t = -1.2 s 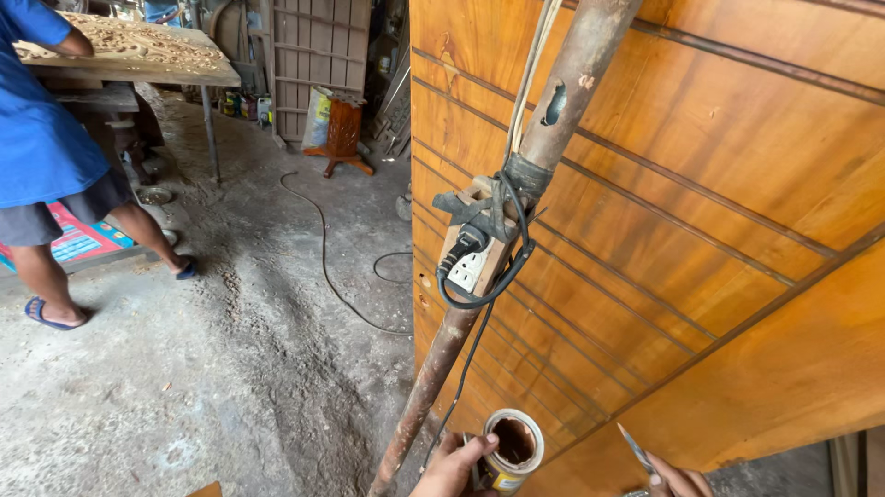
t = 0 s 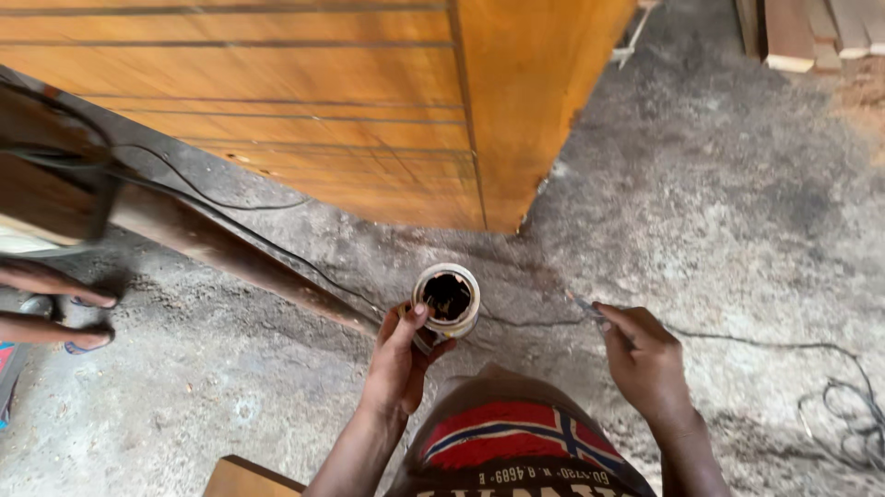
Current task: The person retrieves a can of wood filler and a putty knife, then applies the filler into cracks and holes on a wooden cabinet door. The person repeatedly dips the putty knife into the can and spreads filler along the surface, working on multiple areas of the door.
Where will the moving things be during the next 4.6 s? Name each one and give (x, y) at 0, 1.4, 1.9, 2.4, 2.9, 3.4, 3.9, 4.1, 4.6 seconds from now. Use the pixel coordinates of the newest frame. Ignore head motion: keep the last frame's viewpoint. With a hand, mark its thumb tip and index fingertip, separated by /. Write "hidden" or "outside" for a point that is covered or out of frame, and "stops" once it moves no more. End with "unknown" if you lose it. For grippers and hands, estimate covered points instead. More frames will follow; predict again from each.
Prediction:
small yellow can of wood filler: (445, 301) (698, 232) (708, 115) (628, 61) (569, 64) (506, 97) (425, 58) (389, 32) (321, 54)
narrow putty knife: (590, 312) (862, 279) (790, 87) outside outside (486, 31) (412, 22) (384, 15) (316, 34)
round metal can lid: (422, 340) (678, 259) (680, 130) (626, 85) (583, 86) (526, 106) (432, 74) (394, 48) (325, 68)
left hand: (419, 306)/(425, 298) (684, 227)/(662, 234) (701, 114)/(665, 122) (633, 61)/(607, 87) (580, 66)/(564, 95) (517, 96)/(512, 118) (429, 56)/(425, 83) (392, 28)/(389, 57) (325, 48)/(322, 77)
right hand: (610, 323)/(598, 305) (883, 288)/(873, 270) (802, 90)/(794, 78) outside outside (495, 28)/(482, 31) (422, 11)/(409, 19) (392, 3)/(378, 10) (322, 29)/(315, 39)

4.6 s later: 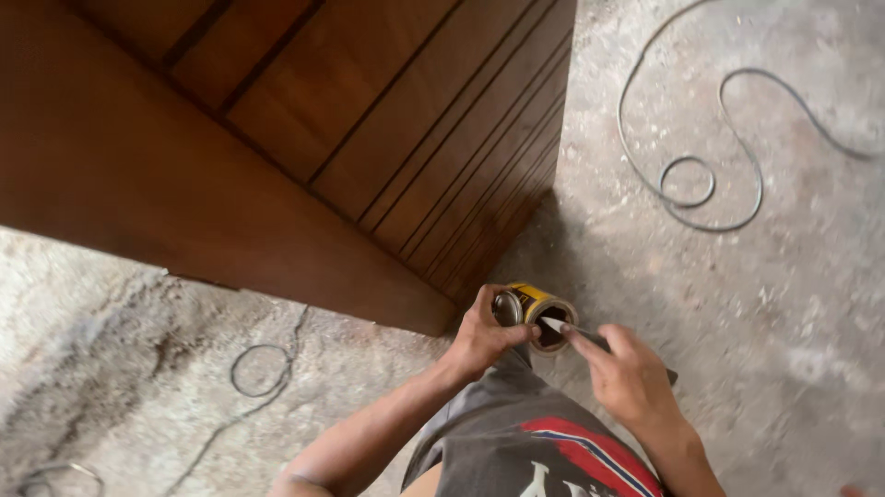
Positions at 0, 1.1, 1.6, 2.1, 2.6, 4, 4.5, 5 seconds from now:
small yellow can of wood filler: (545, 319) (446, 181) (447, 164) (448, 156) (441, 165) (657, 189) (748, 228) (730, 214)
narrow putty knife: (584, 335) (602, 152) (586, 151) (584, 152) (584, 152) (725, 170) (785, 224) (747, 219)
round metal can lid: (506, 308) (443, 215) (446, 198) (440, 192) (433, 201) (617, 178) (722, 197) (756, 185)
left hand: (536, 332)/(511, 294) (434, 191)/(420, 196) (433, 176)/(423, 183) (433, 169)/(420, 175) (430, 176)/(417, 181) (633, 192)/(620, 171) (739, 212)/(733, 196) (735, 215)/(795, 167)
right hand: (594, 357)/(568, 328) (622, 170)/(606, 146) (604, 166)/(588, 145) (595, 165)/(585, 144) (598, 166)/(589, 142) (729, 182)/(722, 173) (803, 243)/(756, 226) (747, 232)/(715, 227)

